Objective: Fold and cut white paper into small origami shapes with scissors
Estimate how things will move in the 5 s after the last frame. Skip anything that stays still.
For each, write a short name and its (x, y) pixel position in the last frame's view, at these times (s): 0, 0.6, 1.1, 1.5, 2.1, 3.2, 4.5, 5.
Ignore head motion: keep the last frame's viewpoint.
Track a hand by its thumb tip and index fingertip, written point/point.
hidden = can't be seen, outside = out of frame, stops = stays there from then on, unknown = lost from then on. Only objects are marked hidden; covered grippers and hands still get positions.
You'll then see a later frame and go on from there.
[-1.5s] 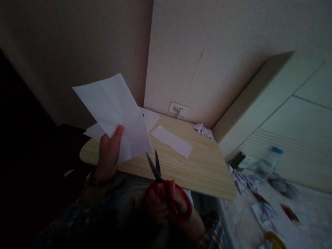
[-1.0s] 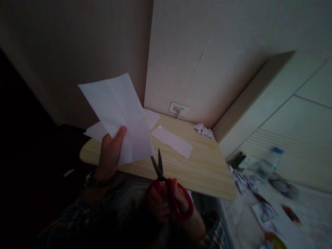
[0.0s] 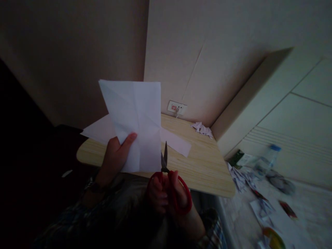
red-handled scissors: (167, 177) (166, 177) (169, 177) (170, 175) (173, 174) (174, 175) (183, 179) (193, 166)
creased white paper sheet: (136, 124) (137, 124) (140, 126) (143, 127) (147, 130) (150, 135) (152, 133) (142, 134)
left hand: (136, 133)/(136, 140) (135, 134)/(133, 146) (141, 135)/(141, 144) (142, 136)/(143, 145) (146, 138)/(145, 146) (150, 139)/(149, 148) (142, 137)/(139, 147) (143, 137)/(142, 144)
right hand: (178, 167)/(159, 190) (176, 167)/(157, 190) (179, 167)/(157, 187) (180, 166)/(158, 187) (179, 163)/(159, 183) (180, 167)/(161, 181) (205, 175)/(182, 192) (192, 160)/(181, 167)

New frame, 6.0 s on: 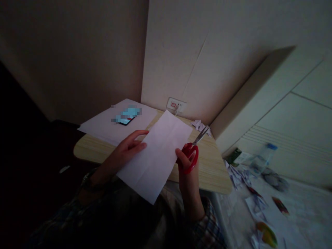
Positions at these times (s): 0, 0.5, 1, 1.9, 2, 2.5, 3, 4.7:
red-handled scissors: (192, 149) (184, 152) (183, 152) (184, 160) (183, 163) (170, 178) (170, 180) (164, 175)
creased white paper sheet: (157, 154) (151, 153) (139, 126) (131, 128) (123, 122) (114, 123) (114, 123) (121, 119)
left hand: (148, 145)/(150, 135) (143, 146)/(146, 140) (133, 131)/(131, 123) (139, 134)/(135, 131) (133, 131)/(129, 129) (125, 130)/(122, 126) (125, 129)/(122, 125) (120, 126)/(125, 135)
right hand: (178, 150)/(183, 151) (168, 154)/(171, 152) (169, 156)/(173, 150) (181, 158)/(169, 164) (190, 162)/(166, 173) (179, 173)/(161, 199) (178, 175)/(159, 201) (178, 165)/(143, 191)

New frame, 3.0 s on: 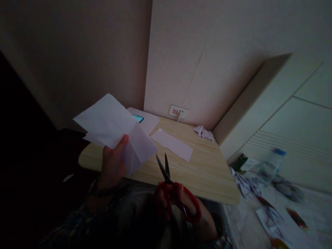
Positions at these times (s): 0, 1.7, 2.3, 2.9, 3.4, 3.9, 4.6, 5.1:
red-handled scissors: (172, 188) (166, 183) (165, 182) (164, 182) (161, 182) (161, 182) (165, 185) (204, 181)
creased white paper sheet: (117, 131) (124, 127) (128, 128) (127, 127) (127, 129) (125, 125) (115, 120) hidden
left hand: (128, 136)/(125, 133) (123, 134)/(128, 142) (127, 135)/(131, 139) (126, 135)/(130, 139) (127, 135)/(131, 139) (126, 135)/(130, 141) (121, 135)/(125, 142) unknown
right hand: (181, 183)/(162, 211) (180, 172)/(146, 200) unknown

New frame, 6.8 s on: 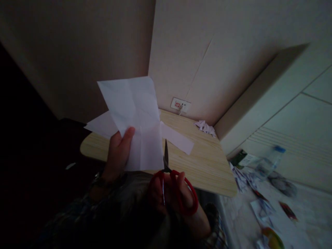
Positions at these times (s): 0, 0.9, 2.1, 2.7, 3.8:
red-handled scissors: (170, 178) (176, 173) (179, 179) (173, 184) (182, 180)
creased white paper sheet: (137, 122) (146, 126) (132, 121) (127, 119) (149, 132)
left hand: (134, 127)/(136, 132) (142, 131)/(141, 143) (131, 127)/(133, 133) (126, 125)/(129, 130) (143, 137)/(137, 150)
right hand: (185, 170)/(158, 191) (178, 165)/(160, 181) (182, 174)/(170, 198) (178, 177)/(165, 207) (187, 173)/(165, 195)

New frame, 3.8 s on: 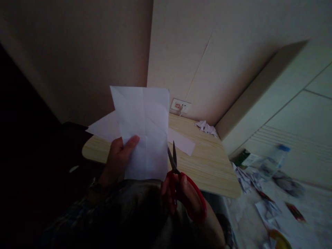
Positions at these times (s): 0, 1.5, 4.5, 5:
red-handled scissors: (179, 181) hidden (245, 180) (186, 151)
creased white paper sheet: (145, 131) (150, 140) (118, 138) (153, 149)
left hand: (139, 137)/(134, 150) (147, 141)/(141, 154) (136, 136)/(136, 135) (154, 146)/(153, 144)

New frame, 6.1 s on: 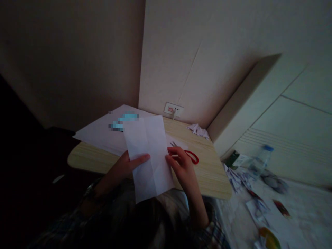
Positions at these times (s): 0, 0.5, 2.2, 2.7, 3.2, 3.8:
creased white paper sheet: (149, 156) (157, 155) (188, 148) (177, 150) (167, 151) (165, 151)
white paper half-sheet: hidden hidden (145, 144) (149, 153) stops
left hand: (150, 155)/(148, 151) (154, 153)/(151, 153) (140, 142)/(136, 132) (156, 145)/(157, 144) (156, 148)/(155, 147) (157, 149)/(153, 148)
right hand: (167, 156)/(165, 152) (170, 151)/(169, 151) (193, 151)/(189, 153) unknown

